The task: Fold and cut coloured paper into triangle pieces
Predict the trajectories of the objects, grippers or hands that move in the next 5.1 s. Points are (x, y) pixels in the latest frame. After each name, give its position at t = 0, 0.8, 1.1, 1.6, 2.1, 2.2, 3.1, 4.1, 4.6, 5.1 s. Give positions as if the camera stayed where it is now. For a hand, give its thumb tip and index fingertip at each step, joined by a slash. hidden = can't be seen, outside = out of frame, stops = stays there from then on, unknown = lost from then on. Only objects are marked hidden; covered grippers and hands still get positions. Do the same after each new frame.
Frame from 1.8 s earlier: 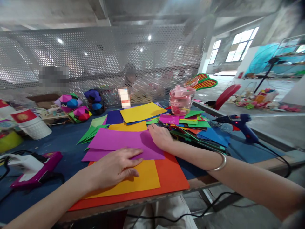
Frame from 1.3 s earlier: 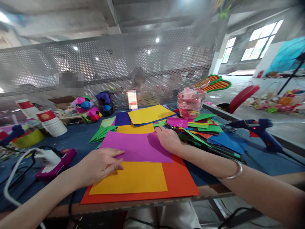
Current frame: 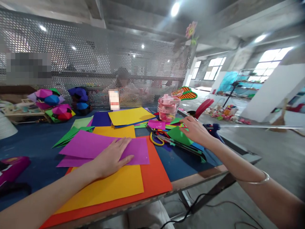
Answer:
green paper piece: (180, 135) (183, 135) (192, 125) (190, 122) (184, 124) (185, 123) hidden (169, 122) stops
left hand: (133, 156)/(132, 140) (133, 157)/(132, 141) (133, 158)/(132, 142) (134, 158)/(132, 142) (134, 158)/(132, 143) (134, 158)/(132, 142) (133, 158)/(133, 143) (129, 165)/(129, 143) (124, 158)/(129, 146) (118, 157)/(125, 152)
right hand: (180, 127)/(178, 122) (185, 127)/(184, 127) (201, 117)/(199, 112) (200, 116)/(196, 115) (192, 115)/(190, 116) (193, 115)/(191, 116) (158, 130)/(155, 127) (140, 166)/(129, 145) unknown

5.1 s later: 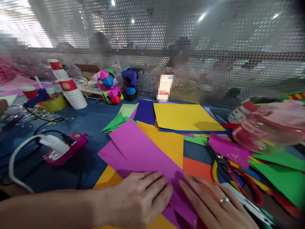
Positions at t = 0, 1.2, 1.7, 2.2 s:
purple paper sheets: (145, 165) (141, 183) (143, 189) (142, 180)
left hand: (160, 202)/(170, 189) outside (147, 225)/outside outside
right hand: (193, 211)/(178, 191) outside (193, 220)/(188, 225) (186, 216)/(177, 200)

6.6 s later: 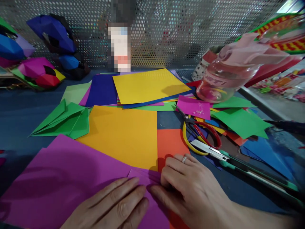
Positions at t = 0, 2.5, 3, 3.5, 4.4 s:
purple paper sheets: (88, 186) (94, 178) stops
right hand: (153, 181)/(167, 190) (161, 190)/(169, 209) (161, 189)/(169, 210) (162, 190)/(168, 210) (158, 197)/(161, 196)

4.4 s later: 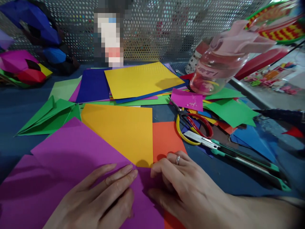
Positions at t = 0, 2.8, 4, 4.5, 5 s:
purple paper sheets: (86, 175) (101, 175) (107, 173) (110, 173) (95, 183)
right hand: (153, 187)/(156, 186) (166, 198)/(175, 197) (161, 194)/(168, 183) (168, 199)/(169, 185) (161, 205)/(164, 198)

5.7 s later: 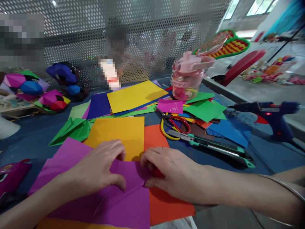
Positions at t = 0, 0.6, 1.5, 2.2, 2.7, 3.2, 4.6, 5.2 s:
purple paper sheets: (91, 184) (87, 179) (92, 173) (94, 171) (92, 169) (87, 174) (99, 175) (98, 178)
left hand: (125, 183)/(119, 164) (121, 176)/(122, 161) unknown
right hand: (147, 185)/(144, 171) (146, 182)/(149, 173) (142, 168)/(150, 165) (147, 164)/(149, 167) (147, 159)/(151, 163) (142, 164)/(140, 158) (141, 164)/(145, 172) (140, 164)/(144, 172)

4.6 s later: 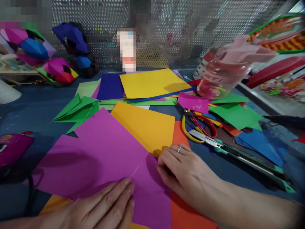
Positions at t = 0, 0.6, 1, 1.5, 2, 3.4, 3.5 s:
purple paper sheets: (110, 165) (108, 168) (104, 165) (104, 162) (99, 169) (109, 165) (108, 165)
left hand: (114, 221)/(132, 207) outside/(109, 223) outside/(160, 226) outside/(138, 201) (114, 200)/(130, 196) (143, 188)/(148, 170) (142, 187)/(149, 168)
right hand: (160, 163)/(163, 172) (159, 163)/(162, 172) (158, 165)/(161, 172) (158, 164)/(161, 171) (156, 156)/(159, 161) (180, 161)/(178, 143) (186, 159)/(179, 147)

